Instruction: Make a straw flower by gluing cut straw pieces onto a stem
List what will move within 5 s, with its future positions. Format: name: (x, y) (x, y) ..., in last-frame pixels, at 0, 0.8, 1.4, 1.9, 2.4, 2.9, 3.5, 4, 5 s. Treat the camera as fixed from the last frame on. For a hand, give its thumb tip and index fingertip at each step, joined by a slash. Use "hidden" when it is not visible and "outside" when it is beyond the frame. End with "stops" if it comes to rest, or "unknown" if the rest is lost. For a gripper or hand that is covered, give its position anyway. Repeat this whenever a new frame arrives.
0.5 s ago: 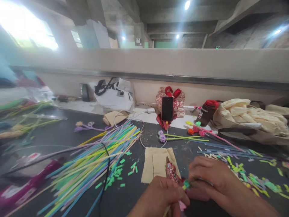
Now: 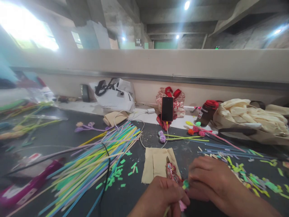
straw flower with green head and yellow-green stem: (179, 193) (178, 188) (181, 191) (182, 190) (179, 186) (180, 186) (172, 177) (168, 175) (166, 175)
left hand: (185, 189)/(188, 208) (180, 185)/(184, 204) (178, 191)/(183, 209) (180, 191)/(183, 209) (178, 186)/(177, 203) (183, 185)/(186, 202) (177, 178)/(173, 186) (174, 173)/(169, 181) (173, 169)/(169, 178)
right hand: (191, 182)/(190, 187) (204, 177)/(196, 169) (192, 188)/(187, 183) (191, 191)/(188, 185) (191, 192)/(183, 176) (198, 177)/(191, 168) unknown

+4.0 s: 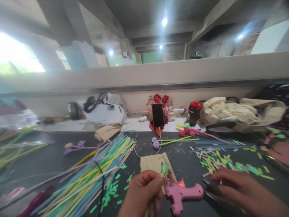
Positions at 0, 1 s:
right hand: (219, 187)/(215, 187) (220, 206)/(210, 202)

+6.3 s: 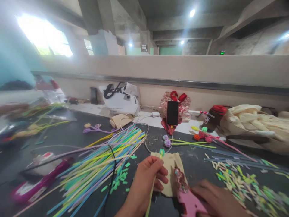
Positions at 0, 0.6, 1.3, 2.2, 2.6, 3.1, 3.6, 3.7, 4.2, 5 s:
straw flower with green head and yellow-green stem: (157, 169) (159, 171) (161, 168) (172, 177) (171, 177) (174, 179) (172, 180) (172, 181) (171, 177) (177, 176)
small green cut straw piece: hidden hidden hidden (182, 177) (190, 174) (199, 171) (190, 172) (188, 173) (178, 175) (181, 180)
left hand: (162, 160)/(162, 168) (165, 163)/(165, 168) (168, 162)/(167, 168) (177, 173)/(175, 176) (178, 171)/(176, 179) (180, 173)/(179, 180) (177, 174)/(177, 182) (177, 173)/(177, 182) (175, 172)/(174, 181) (180, 177)/(177, 184)
right hand: (199, 214)/(192, 193) (216, 201)/(203, 184) (219, 171)/(223, 176) (182, 179)/(183, 184) (210, 167)/(214, 167) (200, 173)/(201, 175) (179, 179)/(183, 182) (178, 181)/(183, 183) (174, 184)/(176, 185) (182, 183)/(182, 182)

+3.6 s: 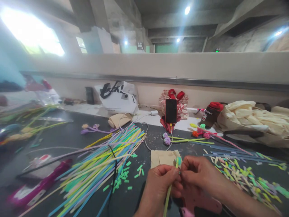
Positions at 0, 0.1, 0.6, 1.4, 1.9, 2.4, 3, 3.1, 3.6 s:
straw flower with green head and yellow-green stem: (174, 176) (174, 176) (172, 174) (179, 172) (180, 172) (176, 170) (183, 178) (184, 182) (183, 189)
small green cut straw piece: (191, 168) (189, 168) (179, 170) (183, 175) (184, 177) (182, 174) (196, 175) (195, 179) (190, 187)
left hand: (178, 170)/(179, 178) (179, 169)/(179, 178) (176, 168)/(176, 176) (182, 173)/(179, 179) (185, 175)/(180, 183) (182, 170)/(176, 178) (181, 180)/(184, 189) (179, 184)/(184, 194) (181, 191)/(189, 202)
right hand: (181, 175)/(184, 177) (180, 176)/(185, 178) (176, 180)/(178, 181) (184, 178)/(183, 178) (186, 177)/(184, 180) (187, 176)/(184, 177) (202, 175)/(204, 184) (201, 177)/(205, 185) (199, 183)/(203, 195)

